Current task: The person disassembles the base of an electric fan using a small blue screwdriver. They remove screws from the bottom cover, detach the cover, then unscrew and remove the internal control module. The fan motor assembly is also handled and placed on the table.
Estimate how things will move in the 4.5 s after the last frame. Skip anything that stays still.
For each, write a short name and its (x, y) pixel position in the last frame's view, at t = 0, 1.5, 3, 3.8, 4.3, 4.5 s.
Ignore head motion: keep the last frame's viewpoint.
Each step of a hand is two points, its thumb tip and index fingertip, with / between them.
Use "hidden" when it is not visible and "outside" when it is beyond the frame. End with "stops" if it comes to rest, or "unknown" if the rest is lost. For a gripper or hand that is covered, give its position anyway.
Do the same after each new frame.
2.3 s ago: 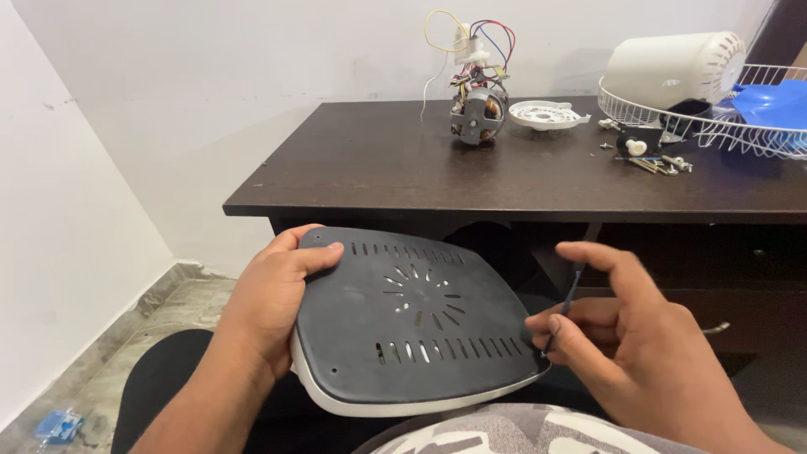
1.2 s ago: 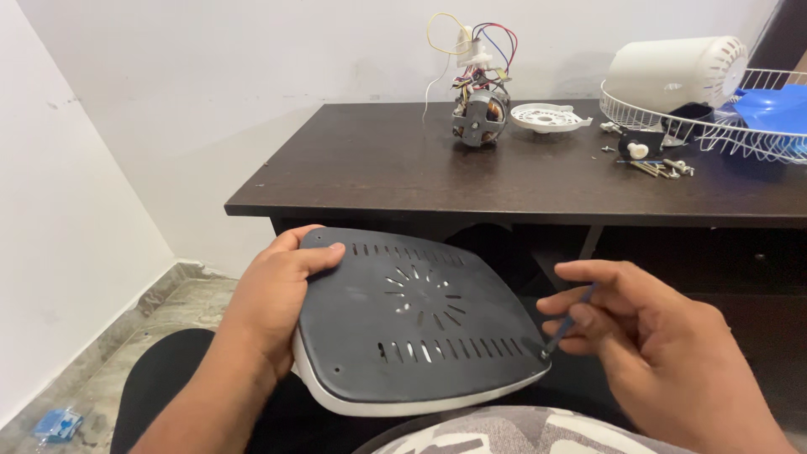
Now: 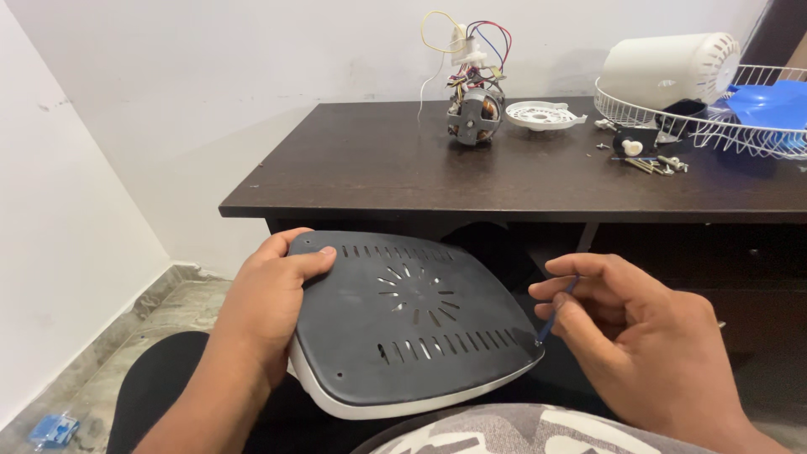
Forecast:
right hand: (566, 304)/(558, 276) (575, 294)/(569, 290) (566, 306)/(570, 271) (571, 296)/(587, 316) (569, 308)/(577, 309) (568, 311)/(565, 297)

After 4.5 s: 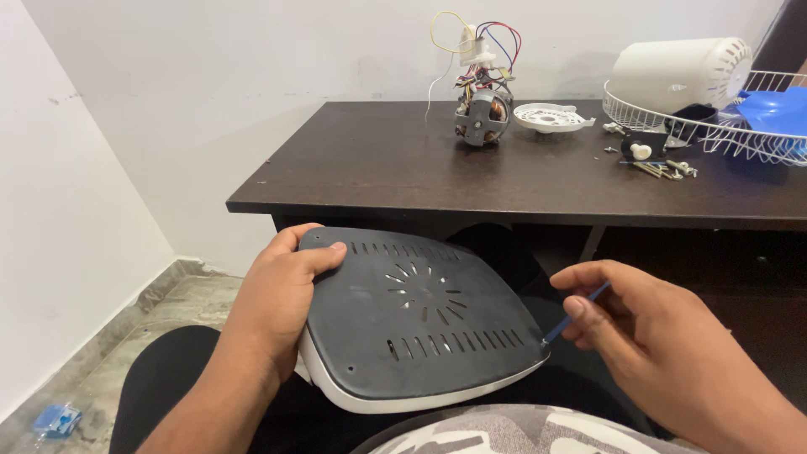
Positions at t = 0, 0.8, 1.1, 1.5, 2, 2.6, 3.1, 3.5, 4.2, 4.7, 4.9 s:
small blue screwdriver: (574, 314) (565, 300) (564, 305) (572, 307) (569, 315) (627, 264) hidden hidden hidden hidden hidden
right hand: (573, 312)/(570, 297) (584, 305)/(589, 261) (574, 303)/(574, 269) (583, 301)/(590, 267) (584, 306)/(576, 274) (628, 286)/(612, 259) (537, 345)/(562, 367) (542, 342)/(568, 367) (547, 343)/(549, 338) (539, 348)/(544, 341) (548, 352)/(562, 352)

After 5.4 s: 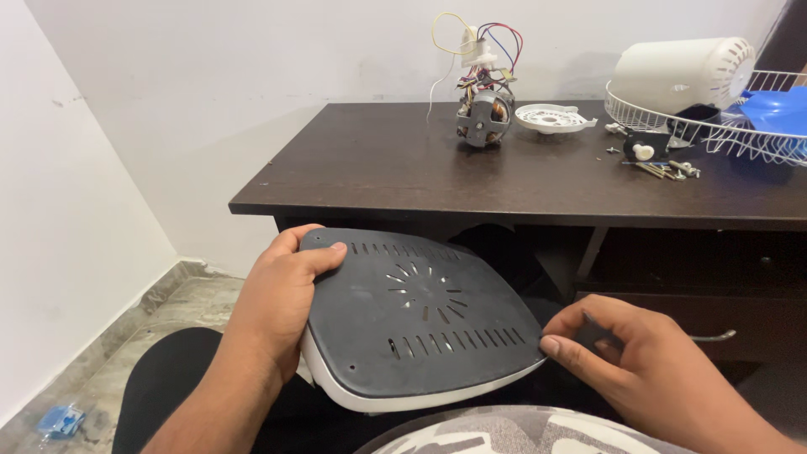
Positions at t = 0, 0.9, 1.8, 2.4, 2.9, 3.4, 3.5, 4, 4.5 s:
small silver screw: hidden (548, 341) (543, 335) (540, 337) (620, 236) (681, 159) (692, 145) (680, 165) hidden
right hand: (543, 349)/(555, 347) (551, 350)/(553, 345) (560, 349)/(568, 356) (540, 341)/(552, 337) (610, 297)/(613, 298) (711, 147)/(717, 149) (701, 145)/(711, 148) (685, 160)/(699, 161) (659, 239)/(648, 243)

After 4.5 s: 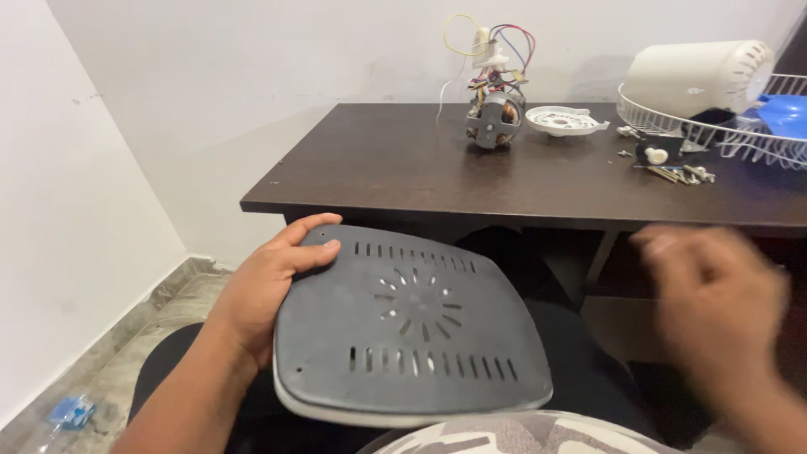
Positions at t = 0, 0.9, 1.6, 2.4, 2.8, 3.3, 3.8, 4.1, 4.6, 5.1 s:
black vented base cover: (415, 318) (414, 331) (441, 308) (386, 155) (391, 172) stops
white fan base housing: (412, 340) (414, 352) (421, 362) (415, 327) (416, 330) (401, 347) (416, 332) (425, 331) stops
small blue screwdriver: hidden (567, 313) (604, 316) hidden hidden (406, 305) (456, 315) (465, 306) (475, 302) (473, 310)
small silver screw: hidden hidden hidden (362, 358) (367, 360) (381, 377) (419, 358) (436, 351) (442, 349) (440, 356)
left hand: (332, 245)/(343, 221) (274, 202)/(346, 219) (260, 200)/(354, 221) (312, 234)/(344, 223) (314, 243)/(337, 226) (346, 308)/(374, 296) (369, 310)/(388, 306) (377, 307)/(402, 307) (380, 308)/(405, 307) (380, 314)/(407, 241)
right hand: (664, 243)/(652, 247) (534, 332)/(541, 341) (562, 274)/(553, 302) (481, 176)/(476, 161) (464, 157)/(440, 171) (421, 290)/(397, 315) (455, 313)/(442, 324) (468, 303)/(457, 292) (477, 296)/(467, 274) (468, 315)/(466, 310)

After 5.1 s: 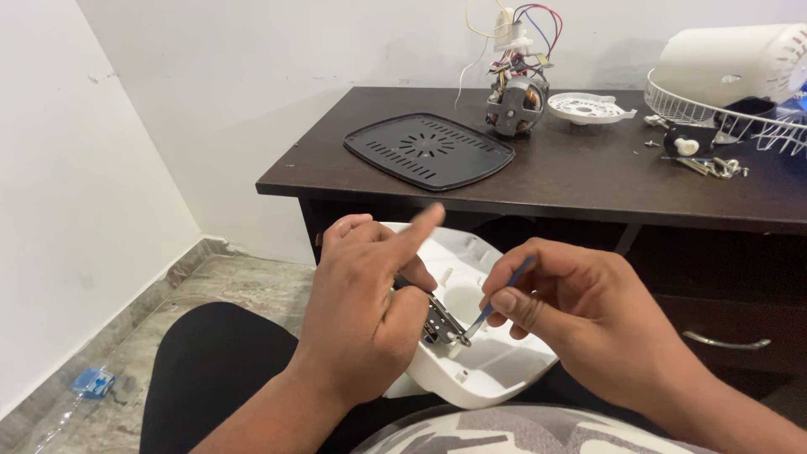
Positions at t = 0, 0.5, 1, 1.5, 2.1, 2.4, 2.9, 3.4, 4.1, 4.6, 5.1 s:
white fan base housing: (459, 315) (463, 317) (470, 320) (471, 320) (470, 319) (455, 319) (446, 310) (444, 309) (449, 317) (445, 312) (449, 319)
small blue screwdriver: (499, 296) (497, 297) (507, 302) (501, 317) (511, 319) (485, 334) (486, 323) (486, 316) (493, 325) (469, 333) (481, 337)
small silver screw: (464, 340) (470, 341) (478, 346) (480, 348) (476, 344) (454, 343) (460, 336) (449, 337) (456, 349) (452, 341) (454, 349)
left hand: (409, 295)/(438, 223) (415, 300)/(450, 254) (428, 309)/(460, 272) (428, 311)/(459, 273) (424, 308)/(456, 274) (397, 300)/(437, 256) (413, 283)/(352, 224) (400, 285)/(388, 214) (403, 295)/(380, 217) stops
right hand: (495, 301)/(492, 296) (509, 284)/(497, 297) (507, 272)/(557, 324) (499, 288)/(542, 326) (553, 312)/(513, 301) (546, 349)/(506, 329) (496, 321)/(518, 338) (490, 327)/(478, 313) (487, 322)/(521, 355) (490, 347)/(471, 331) (486, 323)/(517, 350)

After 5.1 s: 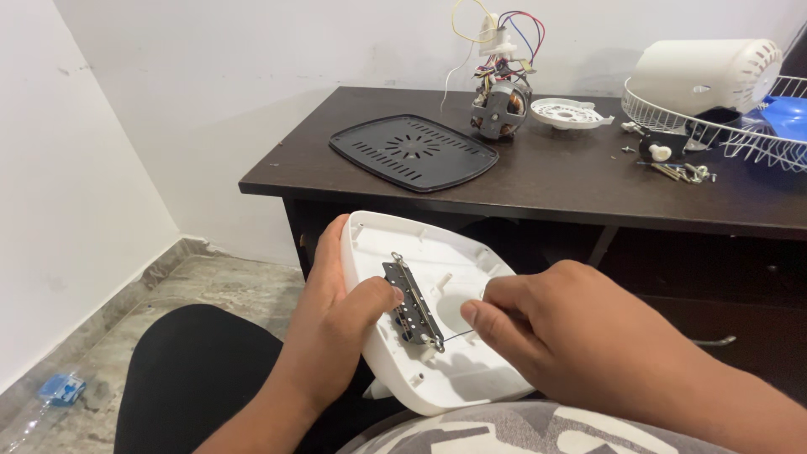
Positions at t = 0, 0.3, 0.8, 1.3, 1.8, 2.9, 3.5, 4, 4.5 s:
small blue screwdriver: (467, 333) (478, 326) (474, 317) (461, 327) (472, 320) (467, 332) (477, 318) (479, 325) (476, 315)
right hand: (471, 318)/(502, 345) (467, 330)/(485, 340) (479, 337)/(472, 324) (465, 322)/(482, 330) (479, 334)/(478, 323) (479, 342)/(461, 330) (451, 344)/(457, 335) (443, 351)/(451, 338) (446, 351)/(457, 338)

